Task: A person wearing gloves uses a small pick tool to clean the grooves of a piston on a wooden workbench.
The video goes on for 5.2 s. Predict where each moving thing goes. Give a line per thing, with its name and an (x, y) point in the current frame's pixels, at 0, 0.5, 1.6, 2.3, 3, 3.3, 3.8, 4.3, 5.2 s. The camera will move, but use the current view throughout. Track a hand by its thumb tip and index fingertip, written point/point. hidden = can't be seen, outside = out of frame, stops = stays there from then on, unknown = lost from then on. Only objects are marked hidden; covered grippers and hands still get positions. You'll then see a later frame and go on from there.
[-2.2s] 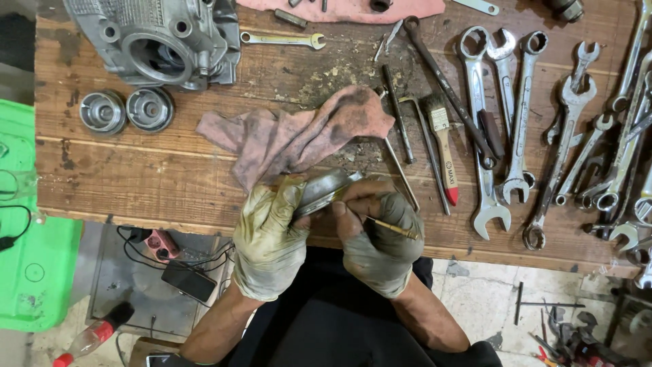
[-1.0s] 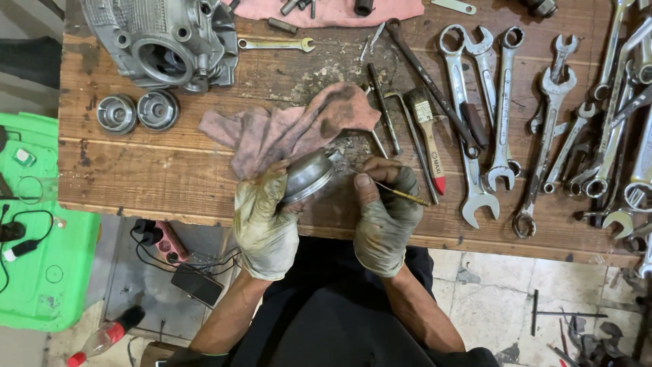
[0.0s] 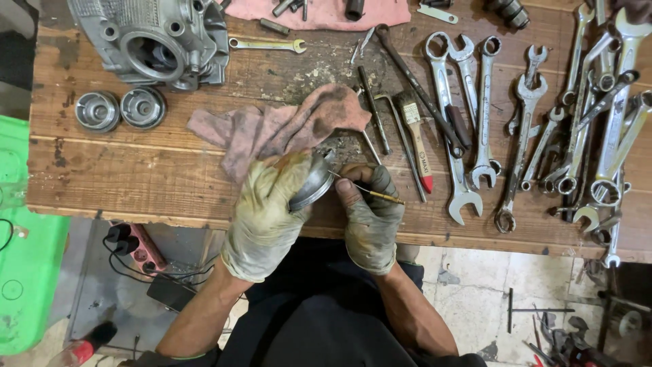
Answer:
round silver metal piston: (312, 182) (320, 142) (331, 129) (333, 133) stops
thin brass-handled pick tool: (369, 192) (424, 127) (377, 156) (384, 146) (390, 135) (392, 137) (404, 155) (413, 146) (391, 144)
left hand: (317, 184)/(312, 157) (331, 157)/(328, 110) (309, 122)/(333, 102) (318, 133)/(334, 110) (317, 144)/(331, 120) (321, 135)/(335, 111) (314, 125)/(325, 112) (315, 128)/(322, 115) (313, 123)/(325, 108)
right hand: (338, 178)/(344, 179) (375, 125)/(388, 119) (343, 140)/(344, 147) (349, 142)/(349, 148) (364, 132)/(362, 133) (363, 132)/(360, 133) (375, 144)/(380, 149) (394, 149)/(414, 141) (367, 135)/(376, 136)

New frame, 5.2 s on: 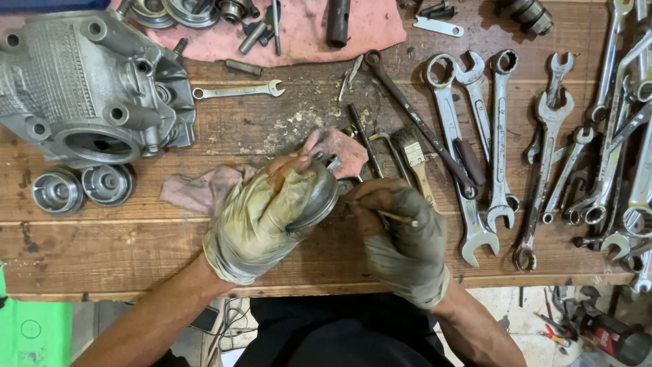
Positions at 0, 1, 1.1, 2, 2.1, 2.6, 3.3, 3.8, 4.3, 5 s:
thin brass-handled pick tool: (385, 213) (393, 214) (387, 238) (384, 229) (386, 223) (382, 224) (393, 206) (394, 207) (381, 226) (394, 202)
left hand: (294, 190)/(308, 161) (305, 193)/(311, 159) (307, 194)/(311, 163) (296, 182)/(314, 138) (300, 193)/(308, 171) (299, 188)/(312, 161) (315, 204)/(307, 164) (318, 207)/(306, 169) stops
right hand: (357, 200)/(367, 207) (390, 202)/(378, 208) (359, 229)/(353, 228) (353, 215)/(357, 223) (356, 211)/(360, 225) (351, 215)/(351, 227) (371, 192)/(370, 193) (370, 200)/(371, 207) (354, 217)/(353, 227) (367, 190)/(370, 192)

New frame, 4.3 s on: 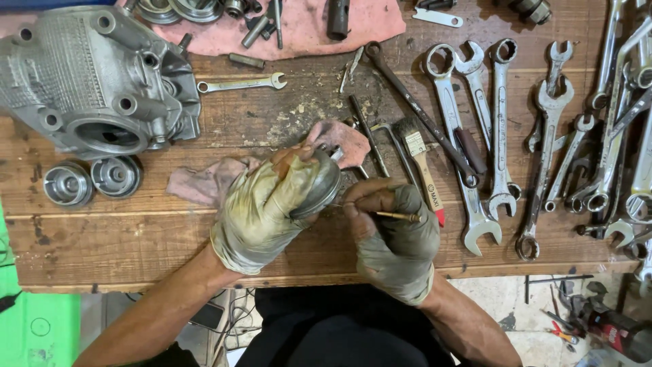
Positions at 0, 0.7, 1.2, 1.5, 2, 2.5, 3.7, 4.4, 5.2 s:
thin brass-handled pick tool: (381, 213) (393, 190) (391, 187) (371, 185) (394, 203) (388, 207) (380, 198) (371, 214) (396, 204)
left hand: (317, 193)/(307, 164) (317, 197)/(306, 161) (303, 182)/(309, 161) (314, 189)/(309, 170) (315, 193)/(316, 161) (320, 195)/(311, 164) (318, 190)/(310, 170) (309, 187)/(310, 169) (323, 188)/(311, 159)
right hand: (354, 205)/(354, 216) (367, 179)/(370, 181) (365, 177)/(375, 181) (353, 172)/(352, 173) (365, 196)/(374, 197) (359, 201)/(355, 211) (351, 199)/(357, 203) (338, 210)/(345, 214) (370, 189)/(377, 198)

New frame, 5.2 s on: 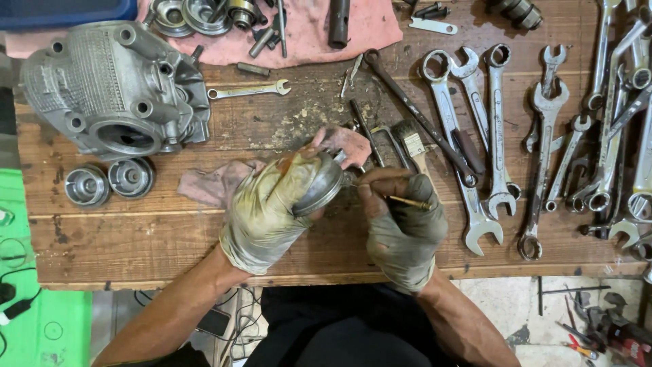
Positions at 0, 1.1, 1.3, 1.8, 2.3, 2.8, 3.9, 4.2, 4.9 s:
round silver metal piston: (321, 185) (320, 184) (321, 184) (321, 187) (323, 187) (315, 184) (310, 187) (303, 181) (307, 194)
thin brass-handled pick tool: (393, 198) (377, 192) (383, 185) (382, 188) (393, 174) (429, 185) (429, 217) (411, 205) (357, 223)
left hand: (325, 184)/(312, 155) (326, 193)/(308, 159) (325, 190)/(309, 164) (322, 196)/(314, 157) (323, 187)/(313, 164) (333, 216)/(312, 150) (323, 202)/(300, 178) (309, 205)/(297, 159) (313, 217)/(310, 172)
right hand: (369, 184)/(375, 192) (349, 195)/(358, 198) (355, 188)/(366, 190) (357, 189)/(364, 191) (369, 174)/(378, 176) (404, 182)/(415, 183) (406, 209)/(414, 206) (404, 205)/(418, 199) (347, 224)/(343, 221)

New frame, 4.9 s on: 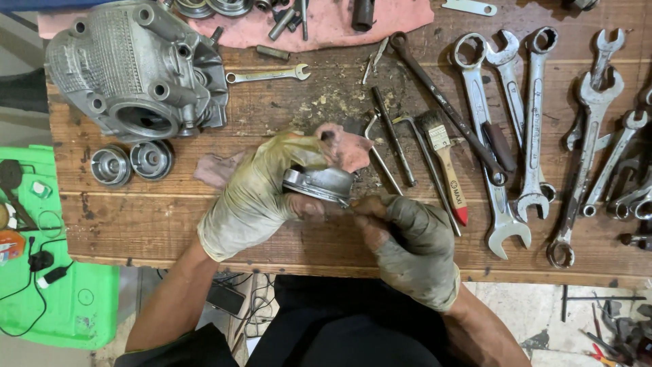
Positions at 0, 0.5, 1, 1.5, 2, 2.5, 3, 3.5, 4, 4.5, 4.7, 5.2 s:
round silver metal piston: (320, 186) (327, 185) (325, 183) (325, 184) (329, 184) (327, 181) (331, 188) stops
thin brass-handled pick tool: (371, 218) (374, 221) (379, 219) (379, 222) (382, 222) (378, 219) (384, 229) (384, 226) (376, 230) (378, 229) (386, 236) (383, 232)
left hand: (325, 210)/(325, 163) (343, 208)/(339, 171) (342, 212)/(340, 162) (344, 215)/(338, 161) (350, 208)/(343, 155) (350, 212)/(342, 159) (352, 214)/(347, 163) (351, 222)/(347, 167) (339, 208)/(348, 184) (340, 211)/(350, 170) (356, 219)/(347, 179) (344, 214)/(348, 177)
right hand: (360, 219)/(356, 216) (350, 210)/(349, 206) (359, 213)/(353, 210) (365, 221)/(359, 213) (361, 209)/(359, 208) (359, 208)/(354, 205) (366, 220)/(362, 220) (374, 218)/(371, 227) (360, 224)/(356, 215) (358, 219)/(354, 216) (366, 227)/(361, 217) (363, 223)/(359, 217)

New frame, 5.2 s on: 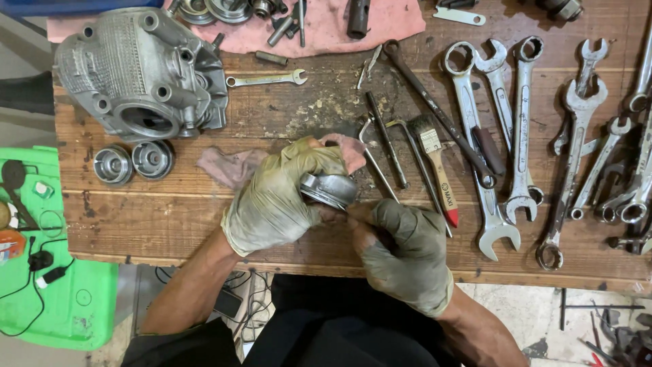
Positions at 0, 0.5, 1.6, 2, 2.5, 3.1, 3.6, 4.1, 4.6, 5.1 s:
round silver metal piston: (328, 190) (333, 192) (335, 202) (332, 204) (322, 205) (321, 209) (317, 208) (323, 208) (329, 209) (335, 207)
thin brass-handled pick tool: (375, 228) (375, 227) (363, 228) (381, 239) (373, 234) (370, 234) (353, 232) (353, 232) (359, 232) (368, 249)
left hand: (339, 212)/(342, 176) (338, 207)/(348, 162) (340, 211)/(353, 171) (345, 212)/(349, 174) (344, 226)/(339, 187) (339, 212)/(340, 192) (320, 201)/(341, 188) (325, 203)/(343, 188) (341, 210)/(347, 191) (316, 214)/(347, 186)
right hand: (356, 220)/(352, 214) (354, 219)/(350, 222) (348, 227)/(349, 235) (358, 230)/(352, 218) (357, 229)/(352, 229) (348, 228)/(340, 222) (334, 217)/(315, 206) (333, 221)/(340, 233) (347, 224)/(337, 230) (354, 228)/(355, 244)

